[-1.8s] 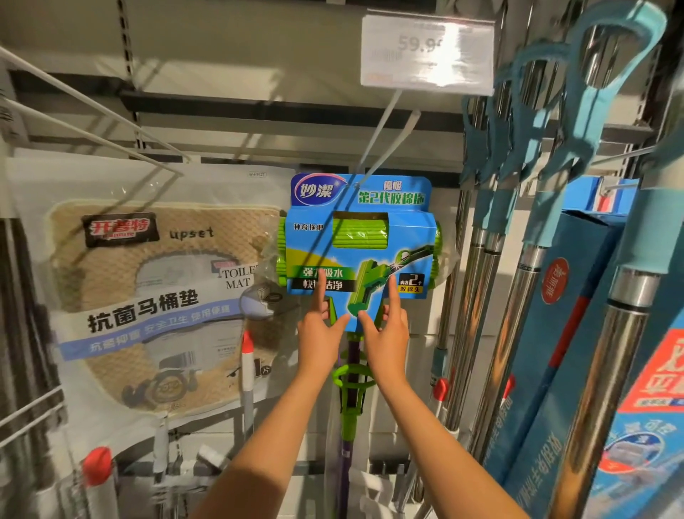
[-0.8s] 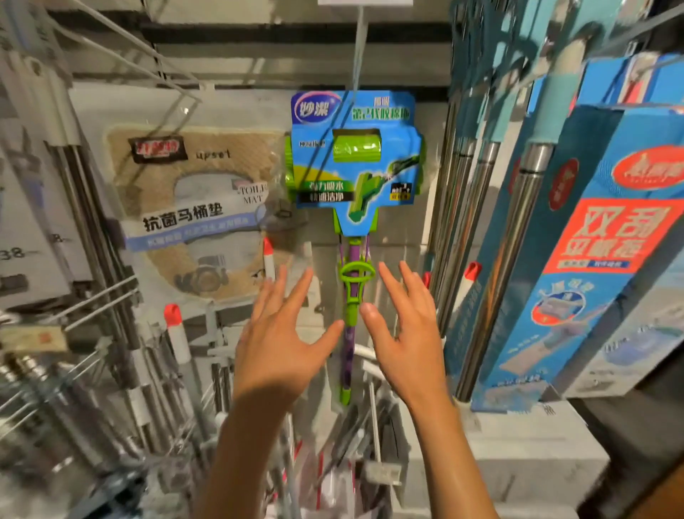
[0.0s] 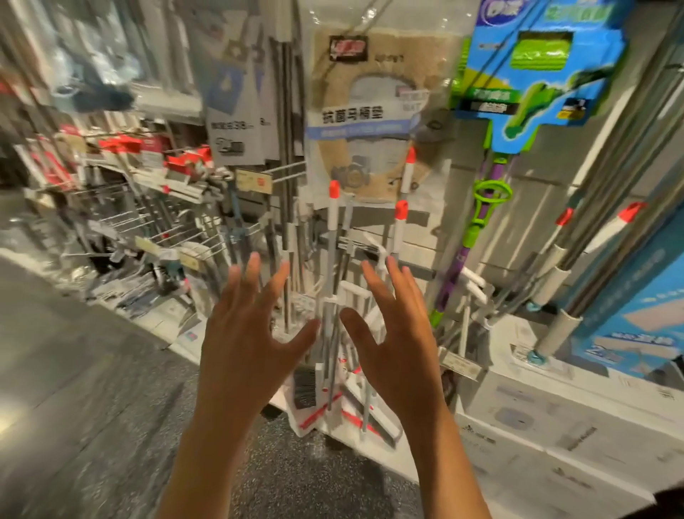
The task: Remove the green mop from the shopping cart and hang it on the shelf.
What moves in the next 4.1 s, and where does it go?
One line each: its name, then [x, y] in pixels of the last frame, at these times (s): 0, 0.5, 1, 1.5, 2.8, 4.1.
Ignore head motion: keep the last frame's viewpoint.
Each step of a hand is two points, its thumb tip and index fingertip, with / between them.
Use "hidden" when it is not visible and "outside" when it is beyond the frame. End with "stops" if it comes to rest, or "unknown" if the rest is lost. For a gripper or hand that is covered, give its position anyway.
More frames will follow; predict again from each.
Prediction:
left hand: [319, 321]/[285, 262] outside unknown
right hand: [347, 305]/[364, 261] outside unknown

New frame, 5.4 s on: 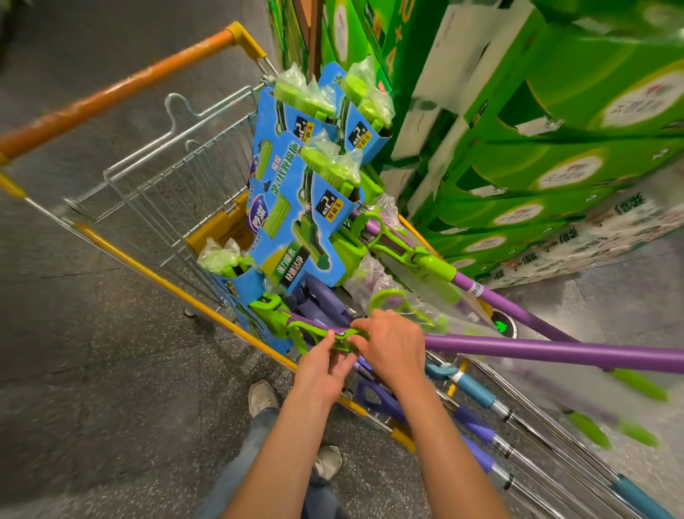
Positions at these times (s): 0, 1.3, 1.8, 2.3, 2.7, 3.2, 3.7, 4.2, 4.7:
green sponge mop with purple handle and blue card: [283, 319] [265, 310] [240, 246] [241, 49] outside hidden hidden hidden hidden
left hand: [334, 333]/[344, 337] [326, 321]/[341, 319] [335, 267]/[338, 274] [401, 192]/[389, 174] [572, 52]/outside unknown
right hand: [346, 328]/[352, 318] [356, 306]/[372, 302] [378, 275]/[396, 253] [478, 197]/[482, 199] [589, 99]/[626, 87] [523, 5]/outside [359, 190]/[419, 166] [400, 409]/[370, 428] unknown

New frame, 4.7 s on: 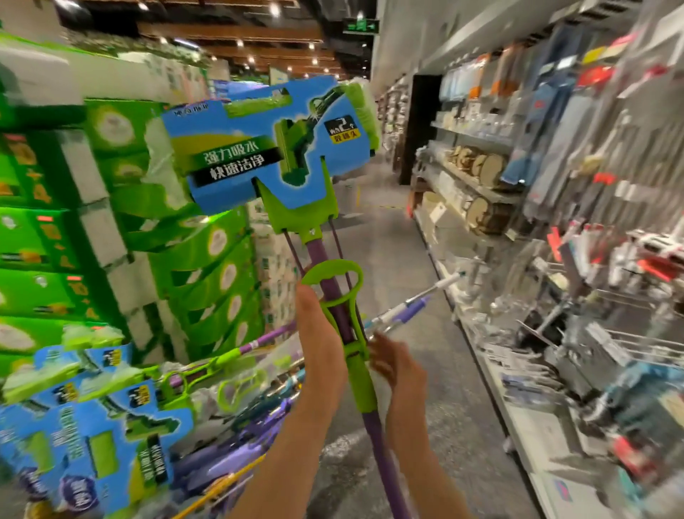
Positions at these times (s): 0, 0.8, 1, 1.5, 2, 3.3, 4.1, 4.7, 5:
green sponge mop with purple handle and blue card: [302, 214] [595, 276] [672, 303] outside outside hidden hidden hidden hidden
left hand: [309, 282]/[320, 277] [553, 362]/[582, 360] [640, 395]/[625, 352] outside outside unknown
right hand: [389, 340]/[368, 338] [603, 362]/[601, 325] [680, 392]/[679, 352] outside outside unknown

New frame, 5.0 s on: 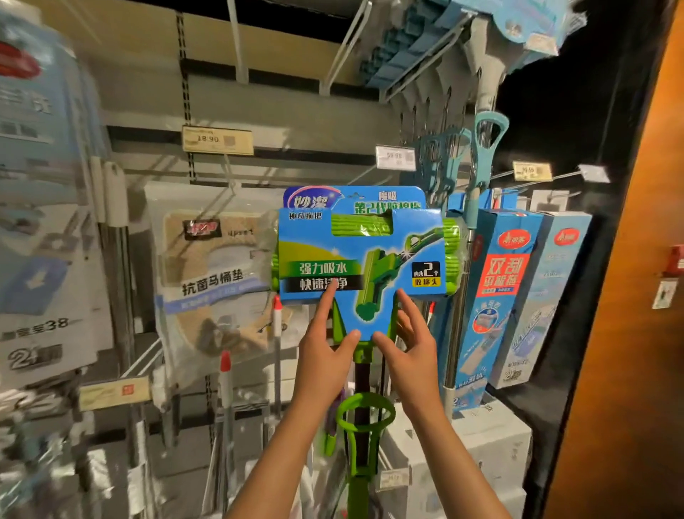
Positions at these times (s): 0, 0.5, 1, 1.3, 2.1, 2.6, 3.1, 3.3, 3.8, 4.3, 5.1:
green sponge mop with purple handle and blue card: [364, 332] [380, 309] [405, 296] [412, 290] [399, 284] [383, 274] [365, 267] [361, 265] [359, 269] [360, 274] [358, 278]
left hand: [356, 330]/[332, 279] [375, 311]/[353, 265] [401, 300]/[383, 257] [407, 294]/[392, 251] [393, 285]/[385, 242] [376, 275]/[363, 239] [358, 266]/[345, 236] [354, 263]/[337, 240] [355, 271]/[342, 250] [352, 278]/[345, 250] [353, 282]/[344, 252]
right hand: [373, 333]/[395, 289] [389, 314]/[409, 272] [412, 300]/[431, 260] [419, 295]/[438, 256] [403, 290]/[419, 252] [387, 278]/[402, 245] [369, 269]/[382, 241] [366, 268]/[379, 241] [365, 273]/[378, 245] [364, 279]/[378, 253] [364, 285]/[375, 260]

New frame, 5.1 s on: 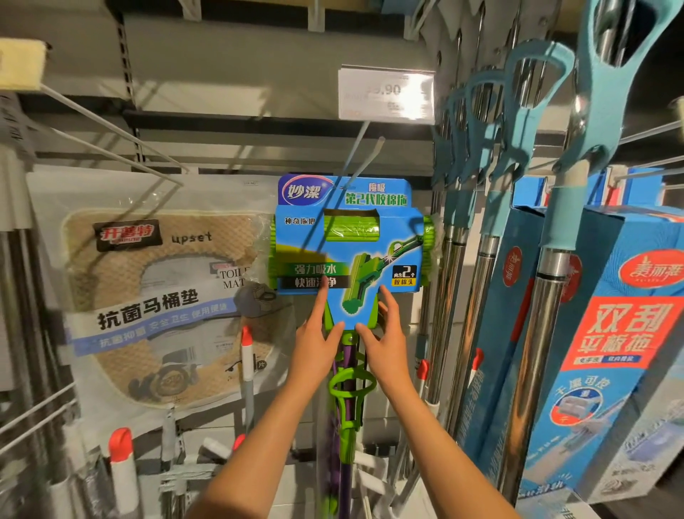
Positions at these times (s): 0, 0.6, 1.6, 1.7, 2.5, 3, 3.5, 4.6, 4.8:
left hand: [341, 323]/[325, 276] [356, 355]/[333, 305] outside unknown
right hand: [361, 327]/[381, 287] [382, 350]/[402, 309] unknown

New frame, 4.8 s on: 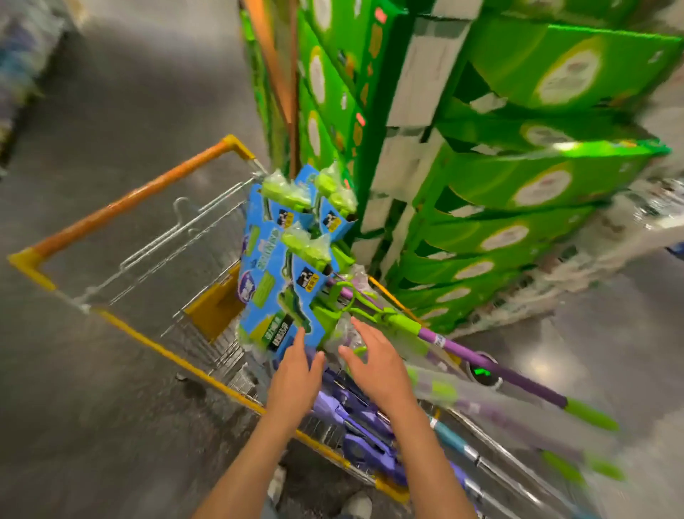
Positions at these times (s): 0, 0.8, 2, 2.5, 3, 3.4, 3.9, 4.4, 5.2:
green sponge mop with plastic-wrapped handle: [313, 326] [312, 329] [294, 303] [243, 302] outside hidden hidden hidden hidden
left hand: [322, 350]/[301, 324] [314, 336]/[298, 322] [299, 312]/[265, 293] [250, 311]/[192, 287] outside unknown
right hand: [340, 346]/[351, 315] [321, 328]/[313, 304] [307, 296]/[287, 263] [267, 284]/[233, 234] outside unknown

